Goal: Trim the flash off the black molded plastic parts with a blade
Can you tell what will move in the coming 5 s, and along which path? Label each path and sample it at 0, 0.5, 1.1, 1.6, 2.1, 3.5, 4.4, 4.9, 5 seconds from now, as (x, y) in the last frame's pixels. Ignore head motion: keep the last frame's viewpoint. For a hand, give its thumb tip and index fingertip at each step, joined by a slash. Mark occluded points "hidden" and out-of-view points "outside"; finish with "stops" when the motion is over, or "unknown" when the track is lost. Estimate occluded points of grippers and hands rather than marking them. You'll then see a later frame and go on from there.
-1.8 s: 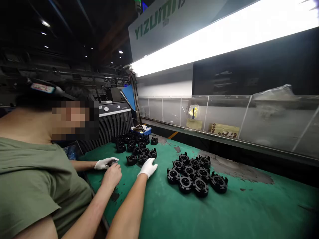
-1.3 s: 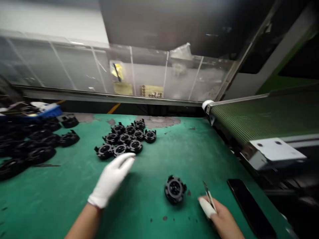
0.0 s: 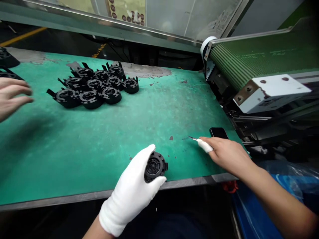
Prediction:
round black molded plastic part: (155, 168) (134, 165) (133, 166) (143, 164) (142, 157) (139, 164) (140, 164) stops
small metal trimming blade: (196, 140) (181, 154) (153, 167) (169, 147) (159, 151) (152, 165) (153, 165) stops
left hand: (162, 173)/(154, 145) (119, 169)/(123, 148) (137, 170)/(125, 146) (138, 168)/(145, 144) (149, 165)/(134, 138) (148, 171)/(133, 146) (152, 173)/(134, 144) (151, 171)/(138, 147) (152, 171)/(137, 148)
right hand: (208, 147)/(198, 140) (197, 161)/(183, 154) (172, 173)/(156, 162) (184, 155)/(172, 147) (171, 155)/(162, 151) (169, 172)/(156, 160) (172, 172)/(157, 161) (174, 178)/(159, 163) (173, 178)/(159, 163)

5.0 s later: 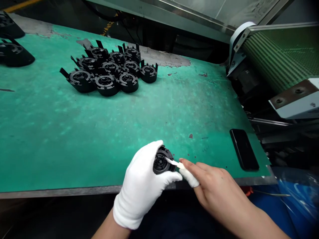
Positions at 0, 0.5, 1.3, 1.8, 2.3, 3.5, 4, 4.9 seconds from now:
small metal trimming blade: (175, 163) (184, 157) (170, 161) (171, 155) (171, 160) (178, 155) (173, 163) (173, 159)
right hand: (197, 179)/(179, 161) (204, 172)/(186, 156) (186, 165)/(175, 162) (188, 161)/(174, 154) (193, 164)/(176, 155) (192, 165)/(185, 167) (188, 175)/(179, 175) (196, 168)/(189, 171)

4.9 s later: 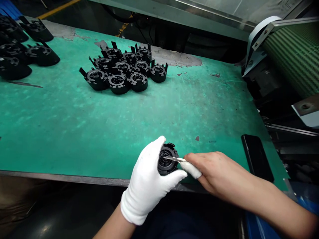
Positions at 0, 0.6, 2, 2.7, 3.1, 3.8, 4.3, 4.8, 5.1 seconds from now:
small metal trimming blade: (177, 159) (177, 163) (179, 157) (177, 165) (177, 151) (183, 163) (184, 167) (182, 168) (181, 172)
left hand: (182, 172)/(162, 139) (181, 171)/(162, 140) (181, 172)/(163, 140) (183, 170)/(163, 140) (178, 180)/(154, 154) (179, 171)/(164, 142) (182, 173)/(164, 144) stops
right hand: (200, 172)/(192, 173) (201, 169)/(197, 174) (196, 160)/(194, 164) (196, 176)/(185, 176) (185, 165)/(175, 153) (202, 175)/(185, 162) (206, 179)/(187, 166) (203, 187)/(182, 170) (204, 188)/(187, 190)

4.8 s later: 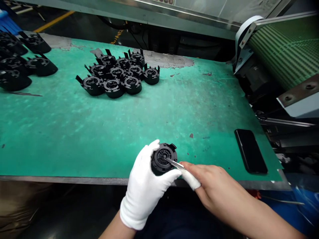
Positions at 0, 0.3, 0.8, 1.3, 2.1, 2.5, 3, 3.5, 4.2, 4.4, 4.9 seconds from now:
small metal trimming blade: (176, 165) (175, 168) (172, 137) (179, 159) (175, 170) (176, 160) (177, 159) (182, 162) (188, 161) (186, 161) (180, 155)
left hand: (175, 169)/(157, 143) (177, 169)/(157, 144) (173, 192)/(153, 165) (172, 170)/(160, 139) (178, 169)/(164, 145) (179, 170)/(162, 147) (179, 169)/(163, 147) (181, 168)/(160, 146) (182, 169)/(163, 149) (175, 172)/(166, 143) (170, 172)/(169, 141)
right hand: (196, 181)/(176, 167) (196, 181)/(179, 184) (183, 150)/(173, 139) (193, 171)/(180, 162) (194, 187)/(177, 171) (192, 166)/(181, 159) (195, 166)/(183, 157) (198, 169)/(185, 160) (203, 171)/(190, 160) (202, 168)/(190, 161) (198, 158)/(184, 153)

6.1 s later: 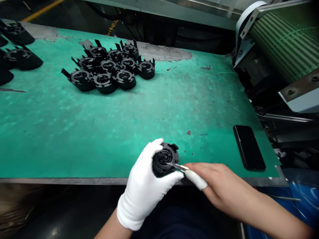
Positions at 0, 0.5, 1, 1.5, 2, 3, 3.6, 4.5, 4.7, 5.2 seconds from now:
round black molded plastic part: (165, 159) (166, 159) (167, 159) (143, 161) (159, 168) (164, 168) (162, 169) (162, 166) stops
small metal trimming blade: (178, 167) (176, 165) (176, 168) (191, 157) (177, 173) (174, 164) (179, 166) (171, 175) (173, 168) (173, 172)
left hand: (177, 169)/(165, 145) (178, 169)/(166, 146) (179, 170)/(166, 146) (132, 147)/(128, 130) (167, 179)/(156, 147) (170, 170)/(163, 154) (170, 174)/(160, 149) (170, 178)/(169, 147) (171, 179)/(171, 149) (172, 181)/(174, 153)
right hand: (202, 182)/(181, 175) (199, 179)/(179, 168) (197, 177)/(181, 179) (209, 167)/(189, 156) (195, 176)/(180, 168) (192, 175)/(177, 161) (198, 180)/(180, 168) (195, 183)/(178, 183) (196, 177)/(177, 173) (194, 178)/(186, 185)

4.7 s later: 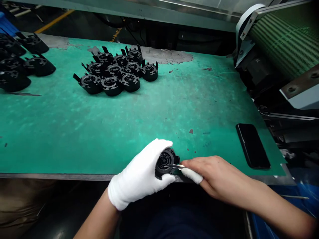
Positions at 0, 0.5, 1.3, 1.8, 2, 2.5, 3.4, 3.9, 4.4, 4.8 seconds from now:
round black molded plastic part: (166, 163) (167, 163) (166, 162) (164, 162) (165, 164) (154, 153) (155, 151) (152, 154) (158, 188) (163, 185)
small metal trimming blade: (176, 166) (176, 170) (172, 182) (167, 189) (173, 199) (199, 156) (173, 157) (183, 159) (179, 193) (175, 183)
left hand: (175, 176)/(174, 147) (175, 177)/(176, 151) (175, 167)/(158, 145) (176, 168)/(155, 146) (177, 169)/(159, 149) (140, 153)/(134, 130) (164, 157)/(148, 133) (159, 155)/(144, 132) (154, 184)/(151, 167) (164, 185)/(157, 169)
right hand: (199, 174)/(180, 170) (197, 175)/(189, 182) (175, 208)/(174, 208) (174, 194)/(165, 214) (185, 202)/(176, 221) (200, 167)/(191, 162) (190, 161)/(175, 153) (178, 168)/(171, 148) (166, 210)/(162, 179) (184, 185)/(178, 208)

